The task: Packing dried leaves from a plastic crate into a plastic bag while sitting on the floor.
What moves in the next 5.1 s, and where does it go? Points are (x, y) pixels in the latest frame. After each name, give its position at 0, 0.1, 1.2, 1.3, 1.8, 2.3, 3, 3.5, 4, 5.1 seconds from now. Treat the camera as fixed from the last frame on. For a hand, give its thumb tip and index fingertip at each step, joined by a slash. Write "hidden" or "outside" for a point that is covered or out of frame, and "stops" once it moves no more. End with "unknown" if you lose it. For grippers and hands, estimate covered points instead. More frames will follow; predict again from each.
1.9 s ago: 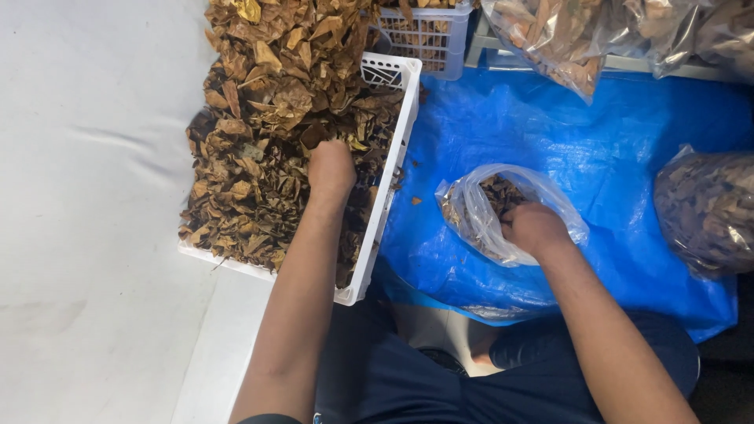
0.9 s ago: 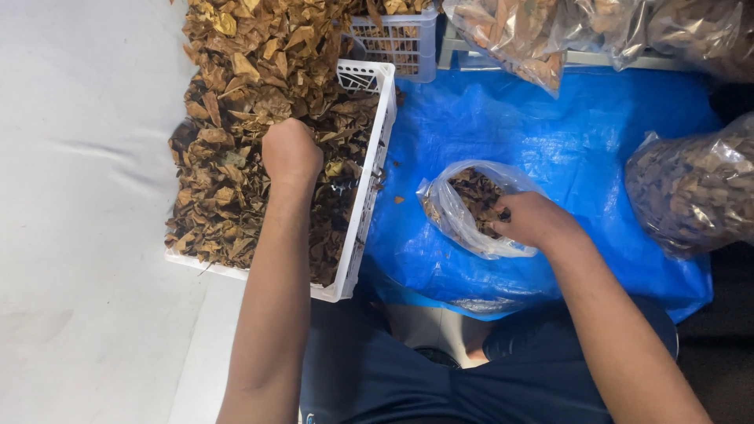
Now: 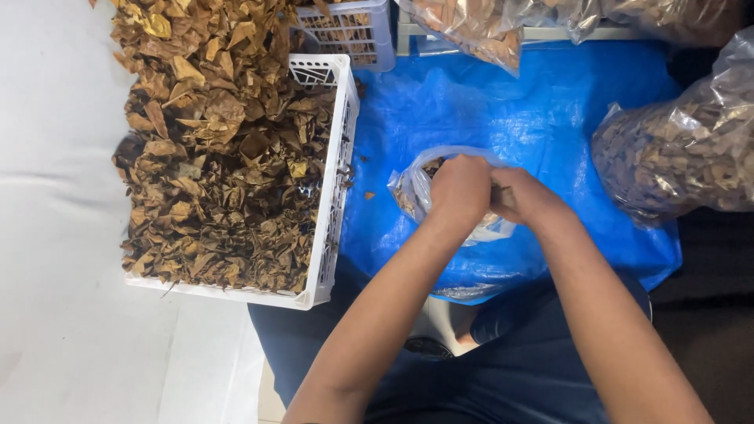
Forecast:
handful of dried leaves: hidden hidden hidden hidden hidden hidden (246, 148) (244, 124) (257, 121) (241, 122)
left hand: (469, 181)/(471, 183) (464, 184)/(468, 184) (459, 171)/(456, 173) (458, 171)/(455, 174) (455, 199)/(454, 196) (358, 140)/(343, 141) (256, 167)/(259, 169) (243, 144)/(250, 145) (253, 128)/(261, 117) (247, 130)/(248, 116)
right hand: (483, 184)/(478, 176) (489, 211)/(485, 196) (457, 200)/(463, 190) (461, 199)/(463, 196) (453, 207)/(450, 192) (447, 199)/(448, 179) stops

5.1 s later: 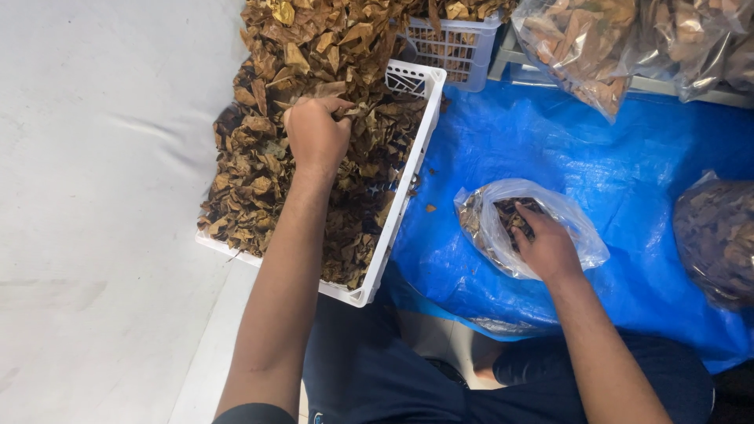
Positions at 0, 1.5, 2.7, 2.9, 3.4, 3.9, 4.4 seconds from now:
handful of dried leaves: (339, 111) (360, 146) (361, 126) (353, 118) (348, 130) (352, 134) (363, 137)
left hand: (342, 120)/(348, 107) (362, 157)/(355, 165) (367, 132)/(365, 128) (361, 126)/(357, 116) (356, 148)/(352, 128) (342, 145)/(352, 128) (368, 148)/(351, 137)

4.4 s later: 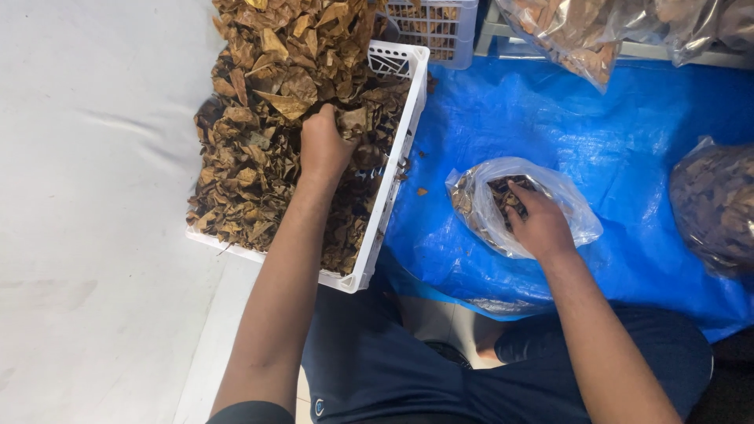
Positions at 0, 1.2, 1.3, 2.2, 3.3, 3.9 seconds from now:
handful of dried leaves: (349, 122) (372, 112) (402, 120) hidden hidden hidden
left hand: (354, 134)/(337, 123) (375, 98)/(376, 140) (409, 96)/(404, 144) (527, 179)/(516, 174) (524, 179)/(519, 183) (520, 189)/(519, 194)
right hand: (509, 208)/(509, 183) (516, 202)/(516, 179) (517, 202)/(516, 180) (515, 216)/(529, 176) (530, 203)/(533, 187) (517, 207)/(523, 213)

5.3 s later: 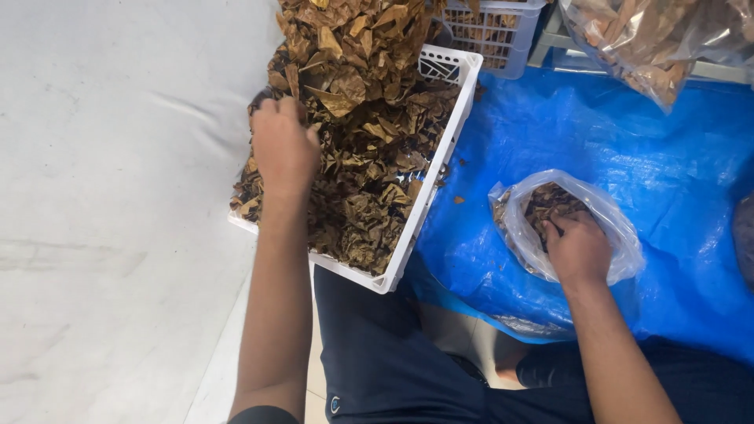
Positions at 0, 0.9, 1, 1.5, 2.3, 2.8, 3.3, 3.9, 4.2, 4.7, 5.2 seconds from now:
handful of dried leaves: hidden (318, 143) (319, 144) (321, 138) (335, 126) (359, 121) (471, 146) (577, 224) hidden hidden hidden
left hand: (306, 123)/(297, 114) (321, 162)/(322, 136) (324, 166)/(325, 141) (323, 154)/(321, 140) (330, 127)/(343, 124) (359, 130)/(365, 101) (460, 141)/(479, 139) (562, 205)/(563, 207) (558, 193)/(557, 199) (568, 201)/(568, 212) (532, 204)/(528, 197)
right hand: (546, 225)/(553, 218) (547, 224)/(555, 218) (547, 225)/(553, 218) (546, 225)/(554, 219) (547, 225)/(554, 218) (546, 223)/(552, 215) (542, 220)/(546, 212) (558, 239)/(569, 212) (565, 232)/(567, 206) (567, 222)/(571, 218) (561, 225)/(560, 220)

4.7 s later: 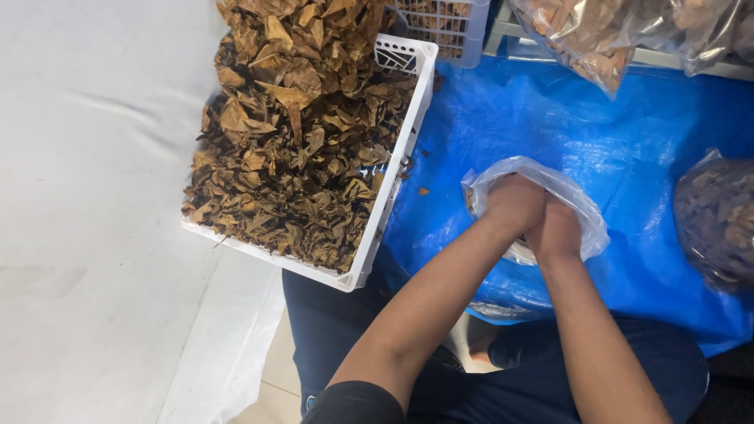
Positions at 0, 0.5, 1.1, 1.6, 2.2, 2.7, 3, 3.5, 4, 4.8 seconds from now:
handful of dried leaves: hidden hidden (251, 135) (264, 139) (278, 125) (426, 134) (551, 196) (539, 192) hidden hidden
left hand: (527, 189)/(528, 199) (491, 194)/(487, 187) (280, 171)/(263, 154) (273, 149)/(264, 146) (282, 127)/(283, 116) (426, 119)/(441, 110) (541, 197)/(552, 196) (523, 181)/(527, 185) (544, 196)/(536, 191) (491, 192)/(487, 184)
right hand: (526, 209)/(530, 204) (522, 212)/(521, 207) (519, 212)/(522, 207) (521, 213)/(523, 208) (521, 212)/(524, 208) (519, 212)/(520, 205) (528, 214)/(531, 210) (512, 226)/(527, 193) (522, 200)/(525, 203) (514, 208)/(521, 207)

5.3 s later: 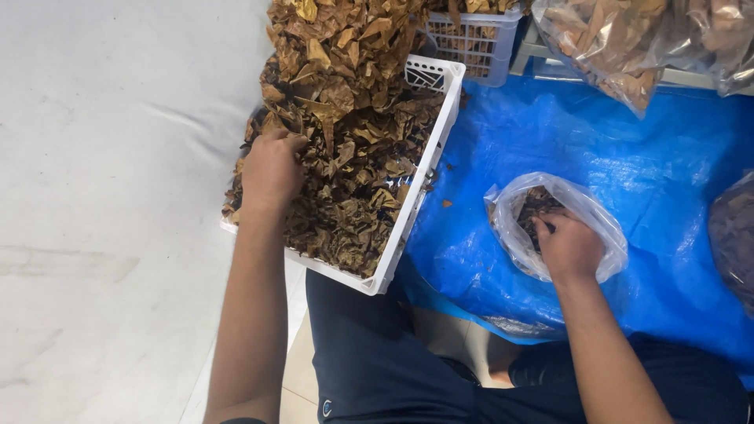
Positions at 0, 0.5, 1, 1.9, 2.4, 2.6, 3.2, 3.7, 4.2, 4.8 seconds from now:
handful of dried leaves: (292, 144) (287, 149) (324, 125) (553, 222) hidden hidden hidden hidden hidden hidden
left hand: (298, 170)/(302, 143) (288, 164)/(292, 155) (329, 132)/(329, 122) (542, 208)/(541, 208) (538, 206)/(537, 207) (542, 204)/(539, 209) (538, 202)/(536, 205) (535, 224)/(535, 231) (483, 175)/(475, 168) (270, 124)/(273, 119)
right hand: (537, 220)/(542, 220) (536, 222)/(542, 221) (535, 220)/(542, 219) (541, 231)/(544, 207) (541, 235)/(542, 215) (541, 236)/(541, 231) (543, 247)/(549, 241) (555, 242)/(553, 242) (540, 236)/(542, 232) (541, 238)/(544, 234)

